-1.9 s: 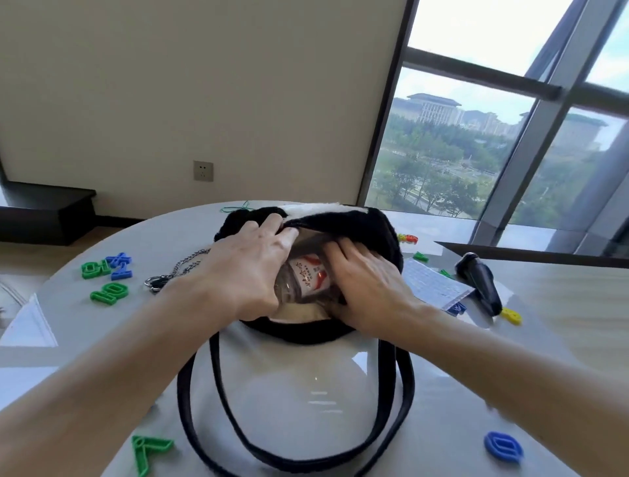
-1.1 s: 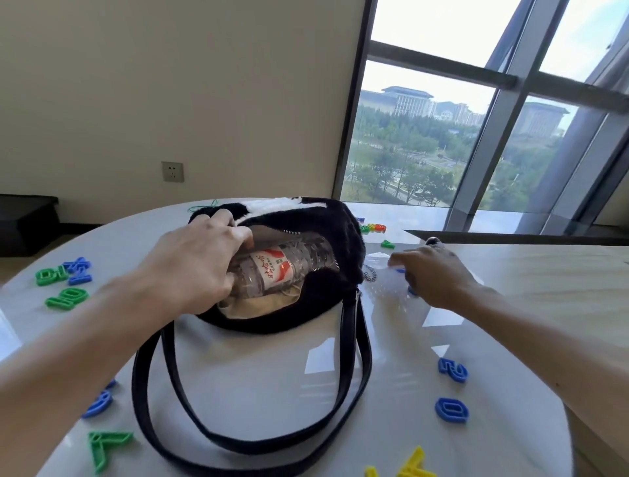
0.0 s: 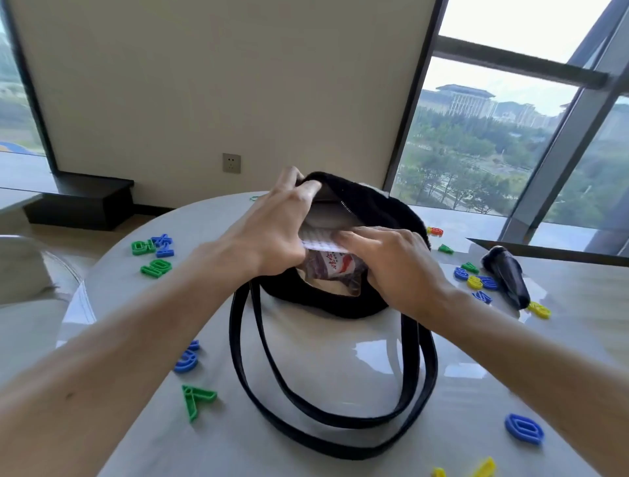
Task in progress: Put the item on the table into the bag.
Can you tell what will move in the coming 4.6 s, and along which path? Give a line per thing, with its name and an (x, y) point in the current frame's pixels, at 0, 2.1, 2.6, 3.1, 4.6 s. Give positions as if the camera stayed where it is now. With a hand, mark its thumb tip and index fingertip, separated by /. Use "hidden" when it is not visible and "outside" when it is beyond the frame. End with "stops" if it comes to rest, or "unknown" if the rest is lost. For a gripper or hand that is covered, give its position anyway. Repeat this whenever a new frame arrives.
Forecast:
black furry handbag: (344, 246) (331, 246) (331, 246) (331, 246) (344, 239)
black handheld controller: (507, 275) (507, 275) (507, 275) (510, 276) (308, 222)
blue plastic number 0: (524, 429) (524, 429) (491, 419) stops
blue plastic number 5: (524, 387) (524, 387) (502, 403) (507, 407) (507, 407)
right hand: (373, 264)/(337, 240) (523, 457)/(485, 371) (502, 431)/(480, 396) (485, 262)/(520, 262) (320, 254)/(309, 199)

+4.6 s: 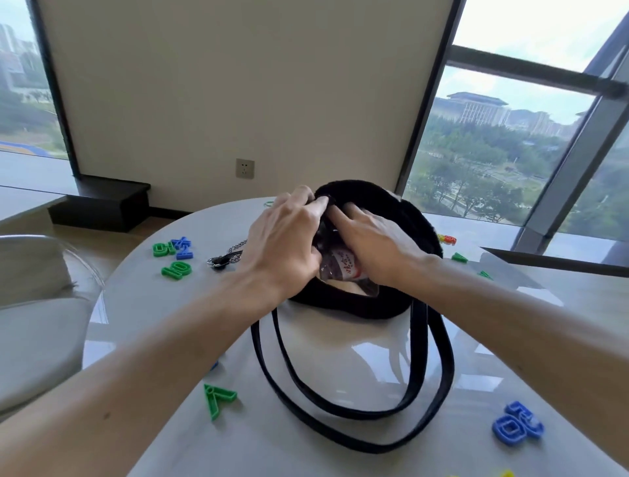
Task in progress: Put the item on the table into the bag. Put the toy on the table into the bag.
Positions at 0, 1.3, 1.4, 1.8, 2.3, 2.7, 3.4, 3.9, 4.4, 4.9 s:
blue plastic number 0: (509, 430) (509, 430) (509, 430) (509, 430) (509, 430) (496, 429) (470, 383) (470, 422) (424, 448) (396, 468)
blue plastic number 5: (525, 418) (525, 418) (525, 418) (525, 418) hidden hidden (495, 386) (490, 411) hidden hidden
red plastic number 2: outside outside outside outside outside outside (470, 428) (453, 460) outside hidden
yellow plastic bar: outside outside outside outside outside (456, 464) (447, 391) (441, 413) (434, 439) hidden
yellow plastic V-shaped symbol: (507, 474) (507, 474) (507, 474) (507, 474) (507, 474) (507, 474) (507, 474) (507, 474) outside (438, 448)
left hand: (312, 242)/(326, 188) (352, 238)/(341, 222) (374, 232)/(360, 219) outside/(439, 461) outside outside (447, 381)/(477, 384) (421, 361)/(492, 384) (404, 403)/(441, 415) (404, 394)/(441, 422)
right hand: (336, 260)/(325, 206) (375, 263)/(346, 223) (397, 276)/(368, 226) outside/(572, 393) (526, 459)/(497, 393) (525, 437)/(499, 423) (500, 392)/(462, 363) (506, 411)/(463, 351) outside/(495, 476) (453, 438)/(440, 425)

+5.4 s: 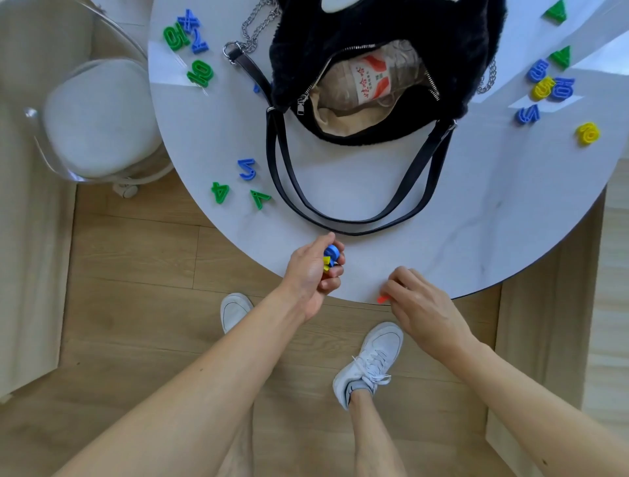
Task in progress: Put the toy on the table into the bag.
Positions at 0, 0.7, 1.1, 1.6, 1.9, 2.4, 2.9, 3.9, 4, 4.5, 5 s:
black furry handbag: (383, 49) (383, 49) (383, 49) (383, 49) (383, 49) (383, 49) (383, 49) (383, 49) (383, 49) (391, 5) (388, 9)
blue plastic number 0: (331, 254) (227, 224) (201, 224) hidden hidden hidden hidden hidden hidden hidden hidden
red plastic bar: (382, 298) (242, 236) (218, 235) (191, 226) (184, 230) (178, 236) (184, 226) hidden hidden hidden hidden
green plastic number 7: (259, 199) (259, 199) (249, 204) (191, 208) (183, 219) (176, 225) (182, 213) hidden hidden hidden hidden
green plastic number 4: (220, 192) (220, 192) (220, 192) (220, 192) (220, 192) hidden hidden (335, 141) (346, 126) (342, 81) hidden
blue plastic number 3: (247, 169) (247, 169) (247, 169) (247, 169) (245, 177) (226, 200) (241, 197) (344, 123) (351, 127) (351, 64) hidden
left hand: (334, 237)/(341, 250) (227, 203)/(235, 220) (208, 204)/(219, 219) (188, 174)/(194, 195) (177, 188)/(180, 212) (166, 194)/(176, 219) (169, 182)/(183, 207) (335, 95)/(368, 112) (343, 90)/(377, 102) (344, 44)/(370, 50) (334, 36)/(341, 11)
right hand: (399, 300)/(389, 300) (264, 211)/(261, 199) (241, 207)/(238, 195) (191, 184)/(194, 176) (242, 182)/(237, 165) (222, 201)/(222, 197) (246, 193)/(238, 191) (351, 138)/(341, 140) (382, 106)/(363, 100) (428, 28)/outside (430, 36)/outside

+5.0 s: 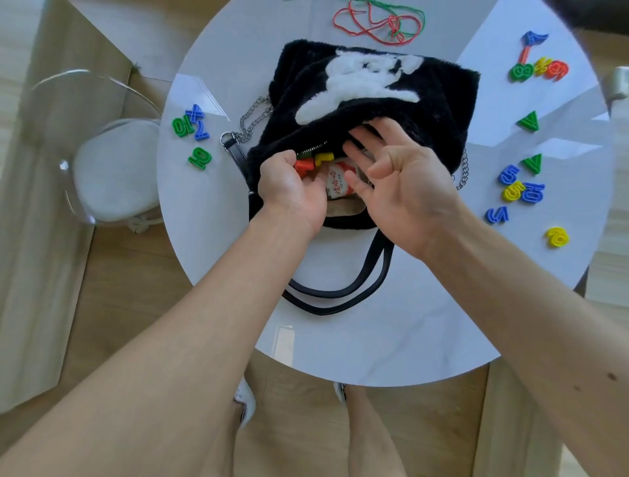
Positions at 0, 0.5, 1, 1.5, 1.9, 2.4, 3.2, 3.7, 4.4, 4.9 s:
green plastic number 10: (200, 157) (200, 157) (200, 157) (202, 157) (183, 134) hidden hidden hidden hidden hidden
green plastic number 10: (183, 126) (183, 126) (183, 126) (183, 126) (186, 125) (197, 130) (228, 74) (255, 24) (230, 39) (229, 42)
blue plastic X symbol: (195, 114) (195, 114) (195, 114) (195, 114) (195, 114) (198, 116) (206, 35) (246, 22) (218, 33) (220, 38)
blue plastic number 1: (200, 132) (200, 132) (200, 132) (200, 132) (200, 132) (204, 124) (213, 46) (241, 37) (218, 51) (224, 49)
red and green strings: (381, 22) (381, 22) (381, 22) (381, 22) (381, 22) (381, 22) (381, 22) (381, 22) (343, 0) (305, 10)
left hand: (303, 159)/(307, 142) (302, 190)/(301, 170) (289, 201)/(300, 176) (211, 155)/(187, 142) (182, 136)/(167, 117) (186, 128)/(182, 117) (213, 26)/(225, 15) outside (221, 9)/(222, 13) (215, 10)/(235, 14)
right hand: (371, 185)/(352, 116) (379, 218)/(360, 153) (347, 196)/(312, 168) (191, 106)/(197, 79) (196, 127)/(181, 95) (201, 117)/(195, 110) (206, 42)/(191, 10) outside outside outside

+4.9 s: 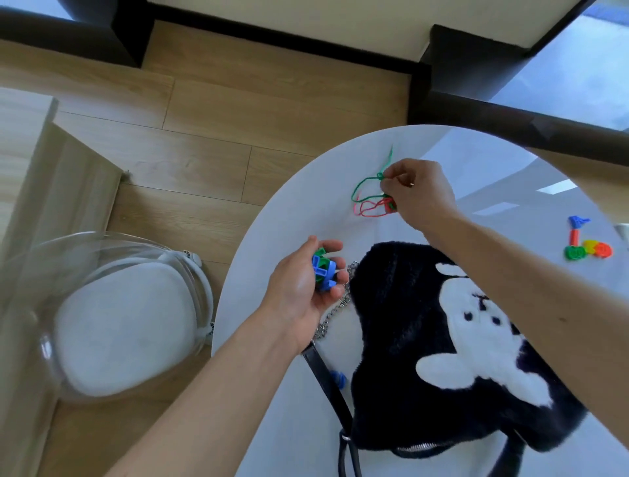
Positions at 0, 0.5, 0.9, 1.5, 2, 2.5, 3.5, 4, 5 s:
black furry handbag: (452, 349) (452, 349) (452, 349) (450, 340) (455, 343) (454, 338) (448, 337) stops
red and green strings: (375, 195) (495, 365) outside outside (514, 466) (510, 420) (533, 433) (542, 466) hidden
left hand: (315, 238)/(344, 249) (464, 266)/(539, 318) (586, 408)/outside outside (507, 422)/(522, 460) (501, 398)/(528, 392) (531, 444)/(547, 476) outside/(473, 460) (529, 470)/(545, 433)
right hand: (389, 184)/(383, 183) (512, 358)/(518, 348) outside (521, 476)/(519, 399) (575, 398)/(558, 380) (581, 392)/(574, 390) (586, 399)/(581, 403) (580, 408)/(573, 410) (602, 435)/(596, 425)

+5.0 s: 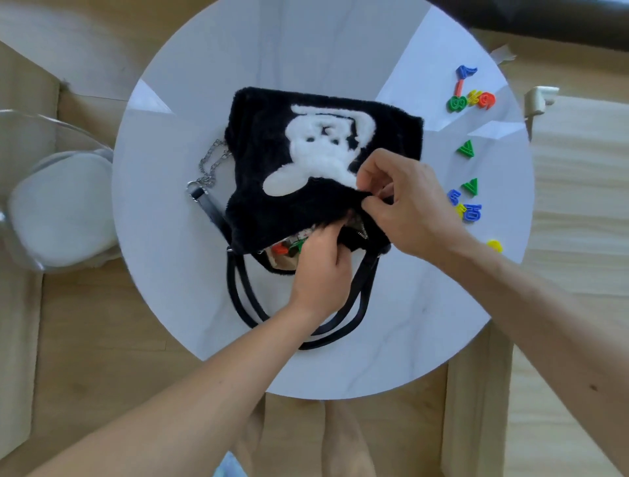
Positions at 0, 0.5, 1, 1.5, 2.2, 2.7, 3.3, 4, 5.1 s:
yellow plastic number 6: (494, 246) (494, 246) (492, 244) (488, 205) (481, 213) (500, 197) (458, 189) (454, 175) (453, 154)
blue plastic number 5: (453, 197) (453, 197) (453, 197) (458, 198) (445, 201) (474, 197) (440, 197) (439, 185) hidden
blue plastic number 10: (472, 212) (472, 212) (472, 212) (472, 212) (471, 212) (504, 208) (464, 200) (458, 186) (453, 176)
green plastic V-shaped symbol: (470, 186) (470, 186) (470, 186) (470, 186) (470, 186) (470, 186) (468, 186) (462, 150) (447, 165)
green plastic V-shaped symbol: (465, 148) (465, 148) (465, 148) (465, 148) (465, 148) (465, 148) (465, 148) (469, 146) (451, 169)
left hand: (336, 246)/(356, 222) (417, 273)/(431, 269) (464, 238)/(451, 219) (476, 201)/(468, 181) (463, 215)/(458, 200) (485, 184)/(506, 190) (450, 171)/(477, 180) (445, 160)/(469, 163) (450, 143)/(461, 151)
right hand: (374, 201)/(362, 187) (450, 245)/(457, 228) (487, 248)/(493, 231) (484, 211)/(490, 203) (480, 219)/(484, 216) (500, 207)/(506, 202) (468, 187)/(473, 168) (464, 149)/(468, 143) (447, 105)/(458, 77)

